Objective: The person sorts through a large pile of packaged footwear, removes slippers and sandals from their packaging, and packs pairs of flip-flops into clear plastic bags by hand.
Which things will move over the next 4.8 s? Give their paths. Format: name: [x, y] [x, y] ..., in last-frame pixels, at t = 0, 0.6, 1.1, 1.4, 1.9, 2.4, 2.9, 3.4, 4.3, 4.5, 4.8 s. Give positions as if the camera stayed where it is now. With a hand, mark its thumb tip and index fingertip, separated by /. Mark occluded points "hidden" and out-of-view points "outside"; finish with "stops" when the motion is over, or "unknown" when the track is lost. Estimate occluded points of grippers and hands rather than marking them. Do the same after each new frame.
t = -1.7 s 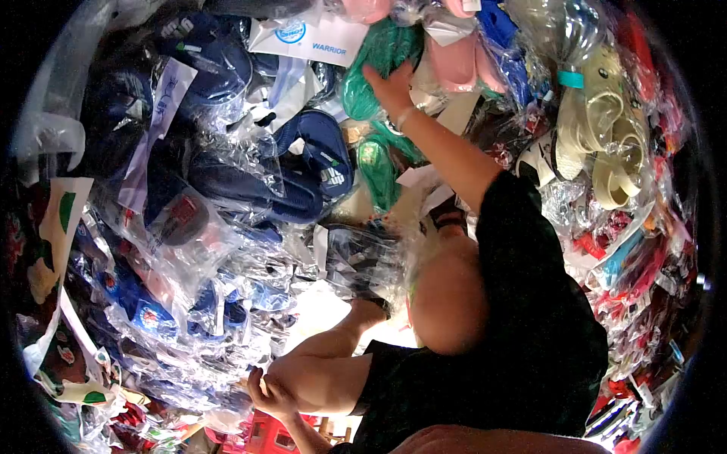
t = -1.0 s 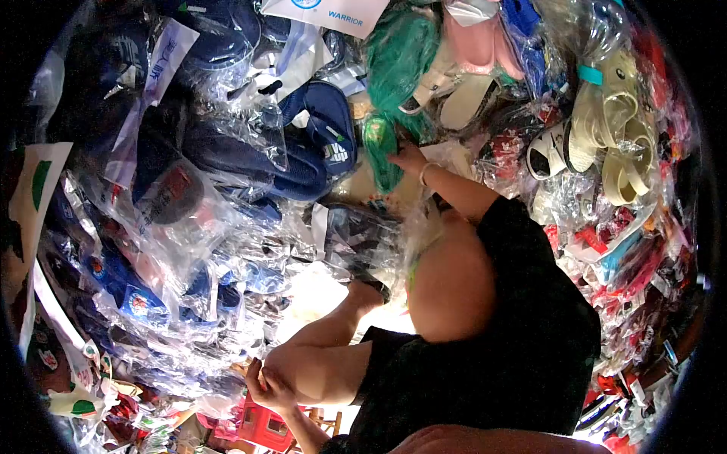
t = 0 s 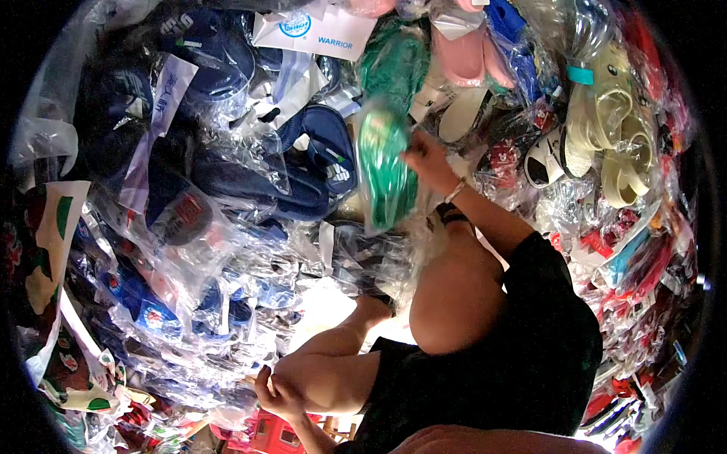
bagged green slippers: [385, 165] [372, 71] [382, 82] [382, 82] [379, 79] [366, 79] [388, 69] stops
bagged dark blue slippers: [368, 259] [368, 259] [368, 259] [368, 259] [368, 259] [368, 259] [368, 259] [360, 267] [353, 366] [214, 260] [131, 213]
left hand: [271, 377]/[265, 371] [271, 376]/[266, 371] [270, 380]/[266, 374] [270, 378]/[264, 371] [270, 379]/[265, 372] [270, 377]/[266, 371] [268, 387]/[263, 381] [269, 397]/[264, 391] [293, 359]/[303, 339] [127, 321]/[125, 299] [108, 250]/[115, 220]
right hand: [398, 153]/[405, 146] [359, 47]/[394, 36] [403, 127]/[409, 115] [410, 153]/[426, 141] [369, 93]/[393, 79] [376, 71]/[384, 48] [356, 166]/[351, 145] [378, 268]/[389, 246] [411, 394]/[401, 401] [419, 389]/[408, 396] [420, 381]/[404, 385]

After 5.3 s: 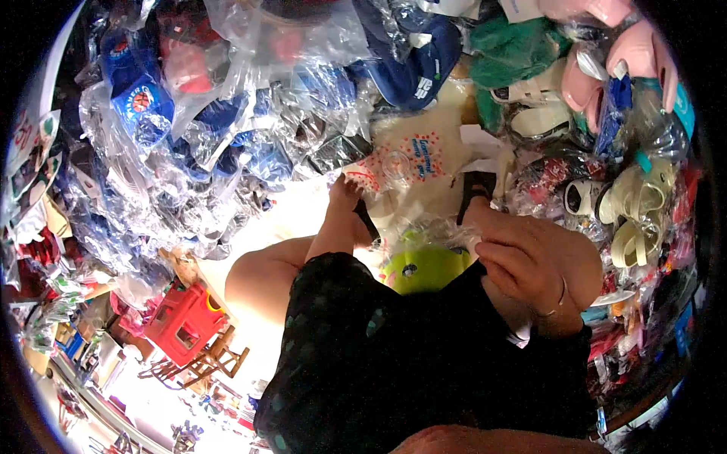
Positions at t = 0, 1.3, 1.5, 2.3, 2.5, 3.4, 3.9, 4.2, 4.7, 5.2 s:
bagged black Nike slides: [338, 152] [394, 184] [385, 184] [356, 178] [338, 148] [348, 188] [206, 46] [136, 52] [141, 50] [141, 50]
left hand: [337, 170]/[345, 172] [360, 218]/[369, 206] [250, 168]/[257, 154] [240, 100]/[248, 96] [228, 108]/[236, 101] [234, 101]/[243, 92] [172, 133]/[190, 106] [170, 137]/[180, 117] [145, 182]/[169, 156] [295, 294]/[279, 294]
right hand: [486, 265]/[481, 250] [421, 235]/[425, 178] [401, 247]/[411, 198] [338, 209]/[356, 159] [292, 168]/[315, 129] [374, 230]/[374, 170] [210, 82]/[226, 60] [136, 90]/[149, 42] [247, 175]/[228, 134] [417, 225]/[413, 201]

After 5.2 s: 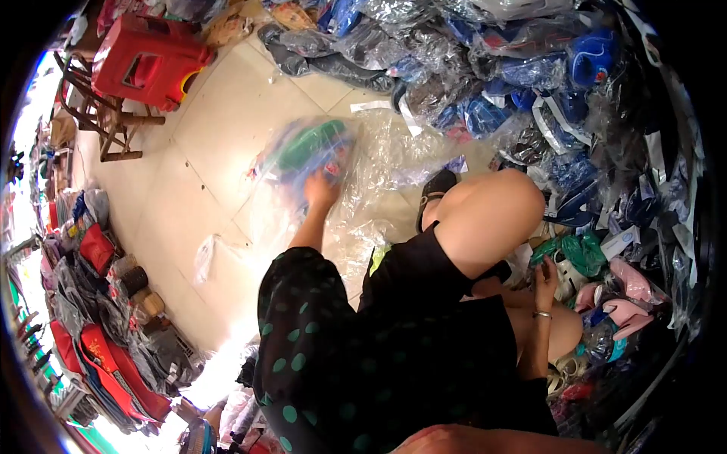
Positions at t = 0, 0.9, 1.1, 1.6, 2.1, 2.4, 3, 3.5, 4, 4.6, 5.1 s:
clear bag of green and blue slippers: [304, 159] [315, 169] [319, 174] [316, 165] stops
pair of navy flip-flops with lettering: [582, 204] [582, 204] [582, 204] [582, 204] [567, 226] [567, 256] [545, 307] [535, 308] [527, 282] [517, 287] [514, 307]
left hand: [339, 183]/[323, 164] [295, 202]/[298, 208] [293, 206]/[299, 209] [324, 196]/[301, 179] [505, 183]/[497, 153] [505, 186]/[500, 161] [524, 309]/[539, 283] [513, 299]/[517, 278] [521, 261]/[522, 272] [525, 273]/[529, 287] [509, 301]/[523, 274]
right hand: [538, 266]/[545, 254] [523, 303]/[530, 291] [523, 310]/[529, 297] [586, 245]/[583, 235] [577, 215]/[572, 221] [584, 252]/[575, 251] [559, 324]/[553, 324] [569, 311]/[561, 306] [563, 292]/[557, 293] [536, 314]/[557, 312] [548, 313]/[546, 294]

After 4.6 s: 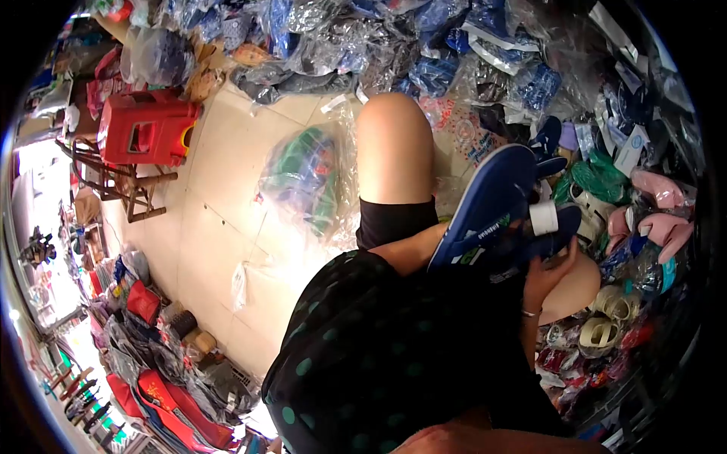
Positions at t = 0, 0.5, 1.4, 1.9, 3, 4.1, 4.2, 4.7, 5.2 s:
pair of navy flip-flops with lettering: [500, 218] [510, 240] [553, 198] [516, 221] [531, 193] [625, 177] [623, 180] [618, 180] [615, 180]
clear plastic bag with lavender header: [344, 148] [344, 148] [344, 148] [371, 128] [333, 118] [501, 128] [512, 142] [516, 164] [514, 165]
left hand: [497, 196]/[517, 215] [471, 225]/[493, 197] [500, 188]/[492, 143] [402, 138]/[406, 132] [242, 158]/[222, 129] [408, 156]/[398, 113] [430, 168]/[433, 129] [441, 167]/[440, 161] [441, 163]/[434, 170]
right hand: [540, 245]/[565, 236] [554, 240]/[548, 221] [522, 244]/[529, 222] [527, 235]/[521, 222] [522, 187]/[512, 170] [621, 212]/[623, 190] [623, 212]/[624, 192] [624, 197]/[622, 184] [619, 197]/[617, 185]

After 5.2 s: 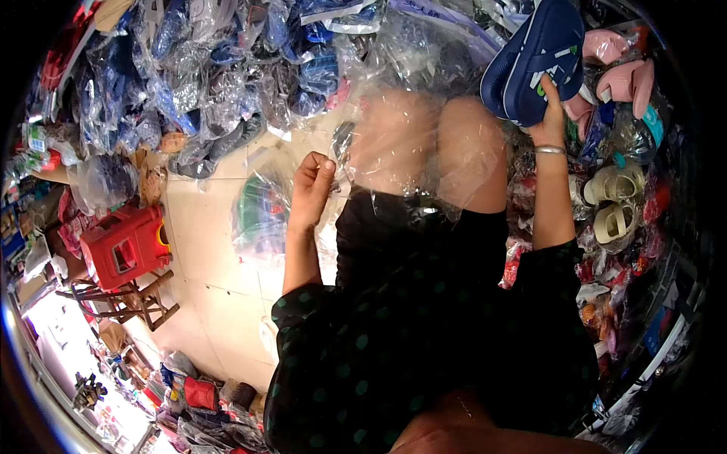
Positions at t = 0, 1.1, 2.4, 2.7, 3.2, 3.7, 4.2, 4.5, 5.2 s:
pair of navy flip-flops with lettering: [536, 62] [533, 47] [419, 179] [414, 178] [392, 209] [368, 222] [392, 168] [403, 144] [379, 99]
clear plastic bag with lavender header: [415, 113] [426, 119] [331, 85] [315, 97] [334, 103] [330, 109] [319, 116] [336, 79] [362, 78]
left hand: [326, 161]/[326, 170] [363, 190]/[378, 170] [341, 154]/[332, 122] [337, 152]/[333, 121] [293, 154]/[298, 125] [269, 163]/[277, 132] [386, 181]/[389, 145] [411, 194]/[421, 155] [465, 228]/[486, 195]
right hand: [541, 76]/[534, 65] [535, 79]/[532, 65] [449, 183]/[429, 186] [451, 175]/[438, 171] [435, 191]/[417, 198] [421, 226]/[405, 196] [422, 206]/[421, 174] [418, 181]/[420, 148] [415, 110]/[429, 77]

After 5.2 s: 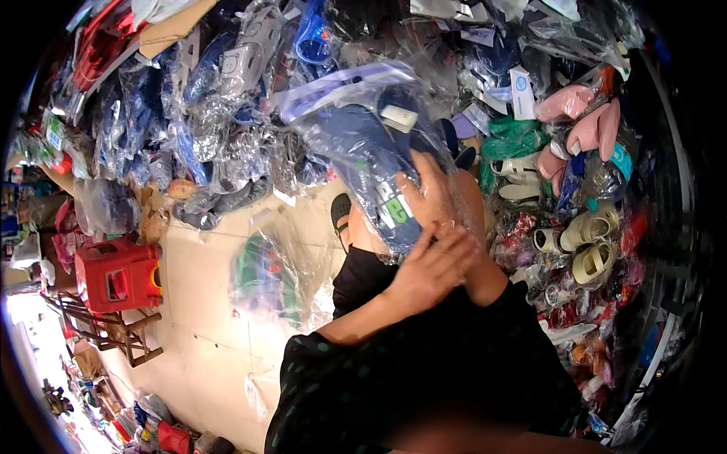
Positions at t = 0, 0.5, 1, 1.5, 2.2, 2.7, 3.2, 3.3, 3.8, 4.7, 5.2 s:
pair of navy flip-flops with lettering: [381, 170] [377, 190] [371, 206] [387, 225] [404, 131] [484, 144] [438, 214] [438, 215] [426, 211] [434, 198] [420, 179]
clear plastic bag with lavender header: [369, 153] [367, 173] [366, 205] [381, 216] [399, 125] [482, 143] [439, 211] [439, 211] [426, 204] [434, 195] [421, 176]
left hand: [447, 272]/[462, 242] [448, 296]/[466, 268] [430, 266]/[455, 233] [452, 200]/[455, 193] [274, 62]/[290, 67] [367, 124]/[364, 134] [345, 243]/[349, 255] [341, 239]/[345, 252] [359, 239]/[357, 252] [440, 244]/[460, 215] [328, 147]/[327, 138]
right hand: [407, 179]/[418, 153] [384, 193]/[389, 171] [381, 250]/[372, 221] [418, 289]/[409, 267] [497, 158]/[498, 156] [571, 197]/[578, 193] [484, 275]/[487, 268] [484, 271]/[489, 269] [466, 264]/[475, 268] [495, 237]/[500, 218] [493, 200]/[482, 164]

